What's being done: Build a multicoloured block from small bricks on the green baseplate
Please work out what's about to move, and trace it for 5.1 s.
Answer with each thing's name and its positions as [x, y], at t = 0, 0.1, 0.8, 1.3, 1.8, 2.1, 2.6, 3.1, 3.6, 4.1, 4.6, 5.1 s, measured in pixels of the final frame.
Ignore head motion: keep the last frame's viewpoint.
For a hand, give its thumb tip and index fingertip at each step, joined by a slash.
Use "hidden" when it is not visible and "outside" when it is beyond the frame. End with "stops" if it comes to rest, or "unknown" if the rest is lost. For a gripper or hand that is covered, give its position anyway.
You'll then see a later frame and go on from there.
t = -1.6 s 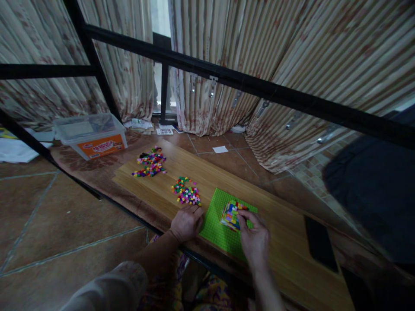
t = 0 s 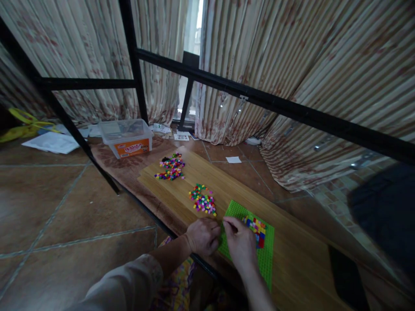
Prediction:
small pink brick: hidden hidden [210, 209] [210, 208] [234, 244] [240, 264] [260, 276] [268, 265] [266, 230] [257, 225] stops
left hand: [217, 241]/[217, 239] [217, 243]/[218, 239] [218, 241]/[218, 236] [218, 240]/[218, 236] [230, 242]/[228, 251] [245, 264]/[238, 272] [266, 277]/[257, 282] [255, 262]/[249, 265] [226, 222]/[222, 228] [224, 222]/[223, 225] stops
right hand: [227, 222]/[222, 220] [221, 217]/[217, 216] [213, 209]/[211, 209] [213, 208]/[211, 209] [238, 247]/[231, 247] [241, 267]/[234, 269] [263, 283]/[256, 276] [275, 275]/[270, 263] [272, 235]/[264, 230] [261, 226]/[259, 224] stops

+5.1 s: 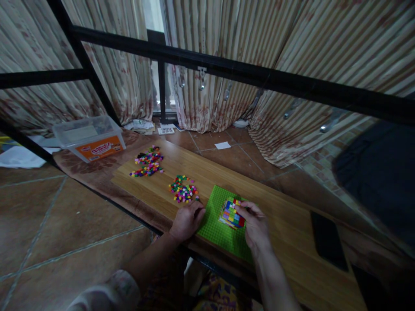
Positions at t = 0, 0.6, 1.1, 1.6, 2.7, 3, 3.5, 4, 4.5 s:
small pink brick: [234, 206] [238, 224] [232, 244] [244, 214] [235, 206] [236, 207] [237, 207] hidden hidden
left hand: [205, 211]/[206, 213] [218, 225]/[215, 235] [234, 240]/[232, 255] [218, 223]/[217, 227] [198, 221]/[202, 223] [198, 221]/[202, 223] [198, 222]/[202, 223] [198, 222]/[202, 224] [195, 225]/[202, 226]
right hand: [237, 206]/[241, 206] [241, 231]/[238, 224] [235, 251]/[229, 244] [247, 217]/[243, 214] [236, 208]/[234, 208] stops

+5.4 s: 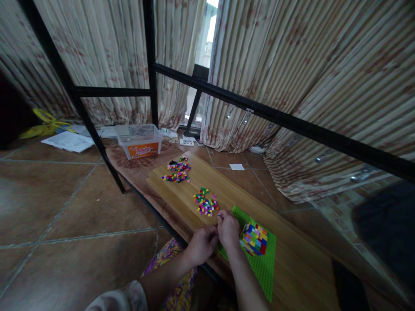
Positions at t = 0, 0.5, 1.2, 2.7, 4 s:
small green brick: hidden hidden hidden [240, 224] [264, 233]
left hand: [216, 240]/[222, 242] [195, 206]/[199, 203] [208, 196]/[215, 192] [216, 216]/[219, 198] [215, 220]/[219, 204]
right hand: [221, 217]/[218, 216] [218, 210]/[215, 206] [214, 206]/[209, 203] [243, 228]/[238, 220] [266, 235]/[268, 228]

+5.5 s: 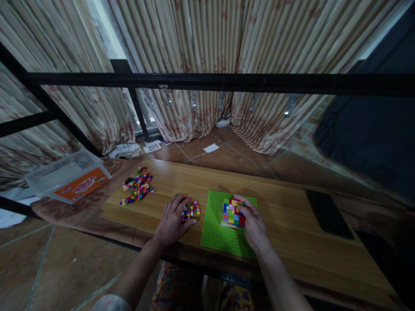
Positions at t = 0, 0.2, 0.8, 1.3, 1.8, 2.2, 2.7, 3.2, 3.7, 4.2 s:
small yellow brick: hidden hidden [199, 215] [199, 215] [199, 215] [198, 214] [208, 217] [222, 220] [239, 224] [251, 213]
left hand: [194, 220]/[192, 201] [194, 220]/[192, 201] [178, 211]/[180, 196] [172, 212]/[175, 199] [175, 213]/[177, 199] [176, 212]/[178, 201] [175, 211]/[177, 200] [175, 207]/[177, 201] [176, 206]/[178, 200] unknown
right hand: [238, 205]/[235, 197] [241, 205]/[239, 196] [201, 234]/[196, 228] [200, 219]/[198, 216] [200, 217]/[198, 214] [201, 217]/[199, 214] [200, 215]/[199, 214] [198, 232]/[198, 230] [244, 226]/[246, 218] [253, 214]/[253, 209]

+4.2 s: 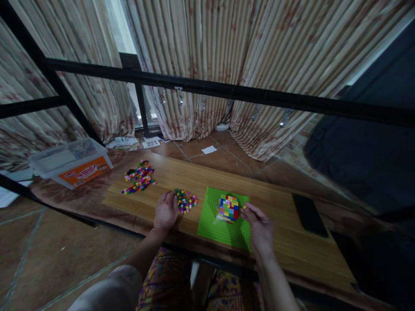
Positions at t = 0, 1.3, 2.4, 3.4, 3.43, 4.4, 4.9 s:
right hand: [246, 208]/[246, 204] [241, 204]/[243, 199] [241, 203]/[242, 200] [241, 202]/[243, 199] [242, 201]/[244, 199] [193, 212]/[188, 209] [192, 210]/[189, 211]

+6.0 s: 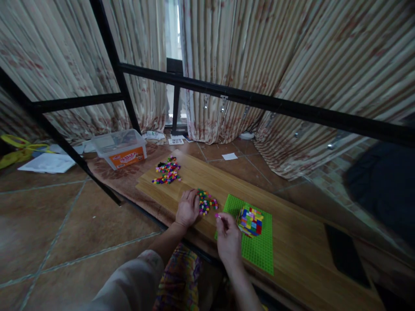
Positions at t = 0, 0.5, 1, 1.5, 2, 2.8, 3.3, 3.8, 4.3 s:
small white brick: [219, 219] [239, 243] [249, 260] [263, 250] [268, 226] [256, 216] [256, 217] [257, 216] hidden
small magenta brick: [217, 216] [236, 240] [246, 258] [230, 249] hidden hidden hidden hidden hidden
left hand: [198, 198]/[200, 192] [234, 235]/[232, 251] [251, 251]/[244, 269] [234, 242]/[230, 252] [214, 221]/[213, 226] [215, 217]/[215, 219] stops
right hand: [220, 219]/[217, 218] [240, 249]/[236, 242] [250, 267]/[246, 259] [268, 259]/[263, 251] [271, 229]/[264, 224] [258, 218]/[252, 216] [259, 219]/[254, 217] [260, 219]/[257, 218] [259, 213]/[262, 208]

